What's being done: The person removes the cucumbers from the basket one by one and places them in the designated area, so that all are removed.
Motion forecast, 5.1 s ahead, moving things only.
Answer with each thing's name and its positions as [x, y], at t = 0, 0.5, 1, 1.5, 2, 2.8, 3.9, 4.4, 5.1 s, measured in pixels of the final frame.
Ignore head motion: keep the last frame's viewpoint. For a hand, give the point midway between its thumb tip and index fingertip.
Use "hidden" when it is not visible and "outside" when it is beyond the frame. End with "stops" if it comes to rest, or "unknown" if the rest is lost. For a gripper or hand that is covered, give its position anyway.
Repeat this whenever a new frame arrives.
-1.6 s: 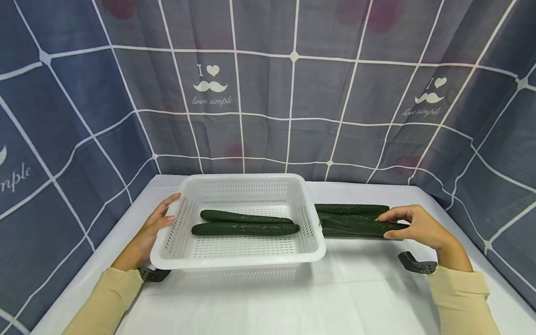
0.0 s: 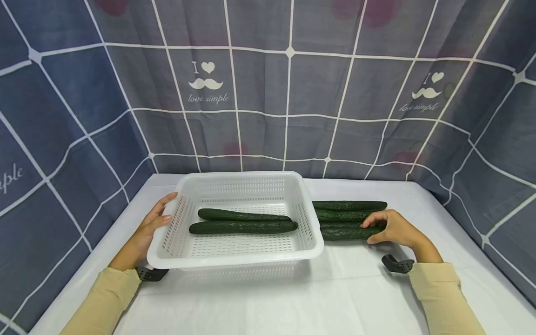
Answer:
right hand: [364, 238] [360, 241] [359, 242] [357, 234] [348, 219] [329, 215] [289, 196] [271, 192] [255, 200]

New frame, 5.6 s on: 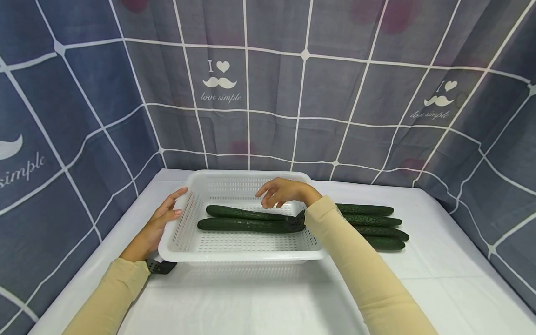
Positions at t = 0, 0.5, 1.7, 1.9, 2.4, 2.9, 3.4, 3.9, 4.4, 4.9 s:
curved dark green cucumber: [250, 214] [250, 214] [250, 214] [250, 215] [249, 214] [248, 208] [247, 205] [250, 196] [251, 187] [252, 179]
right hand: [258, 204] [255, 206] [257, 218] [257, 219] [256, 218] [254, 212] [252, 208] [253, 200] [252, 188] [258, 181]

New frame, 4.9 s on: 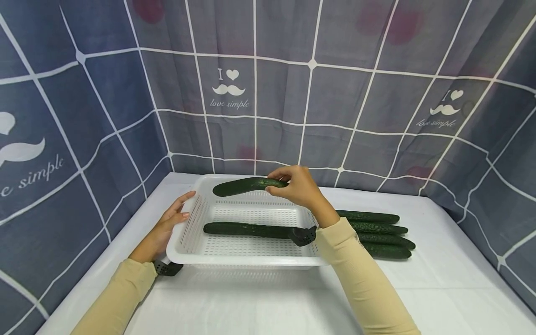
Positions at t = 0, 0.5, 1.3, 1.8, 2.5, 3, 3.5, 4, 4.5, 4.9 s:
curved dark green cucumber: [260, 183] [270, 184] [295, 192] [315, 203] [336, 216] [349, 224] [360, 229] [376, 232] [384, 239] [384, 245]
right hand: [265, 185] [281, 186] [310, 196] [330, 206] [350, 219] [363, 229] [373, 234] [394, 239] [410, 245] [409, 251]

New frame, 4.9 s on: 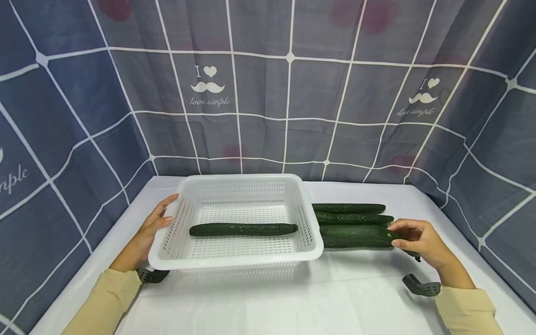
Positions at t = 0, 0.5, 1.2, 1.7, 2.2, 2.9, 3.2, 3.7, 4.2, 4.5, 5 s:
curved dark green cucumber: [368, 235] [363, 241] [358, 247] [358, 248] stops
right hand: [392, 240] [380, 246] [369, 251] [368, 253] [364, 256] [364, 254] [367, 249] [362, 246] [355, 242] [349, 237] [337, 223]

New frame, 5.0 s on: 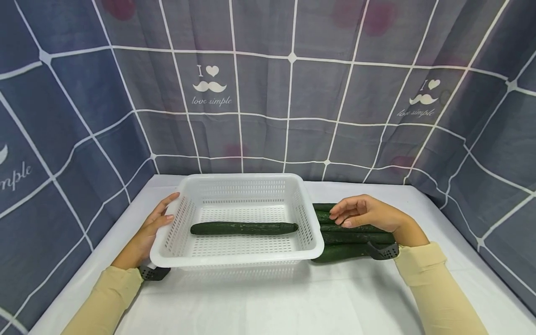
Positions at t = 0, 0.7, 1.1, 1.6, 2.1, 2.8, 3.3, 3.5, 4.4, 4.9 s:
right hand: [337, 223] [318, 210] [309, 202] [295, 199] [280, 198] [264, 203] [256, 207] [254, 210] [250, 224] [249, 228]

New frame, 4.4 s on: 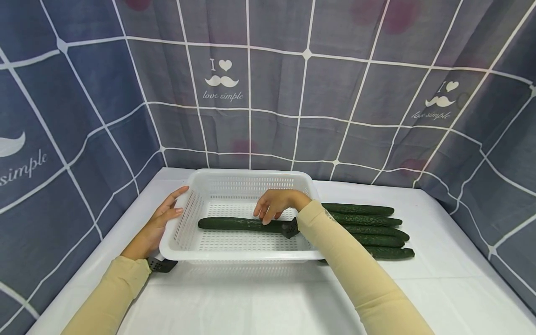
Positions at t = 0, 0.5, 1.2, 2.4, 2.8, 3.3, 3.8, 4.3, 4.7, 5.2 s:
long dark green cucumber: [251, 224] [251, 224] [252, 225] [251, 215] [251, 212] [251, 205] [255, 202] [268, 203] [280, 202] [293, 204]
right hand: [257, 222] [256, 225] [252, 229] [251, 219] [251, 216] [253, 209] [260, 204] [275, 205] [289, 203] [305, 205]

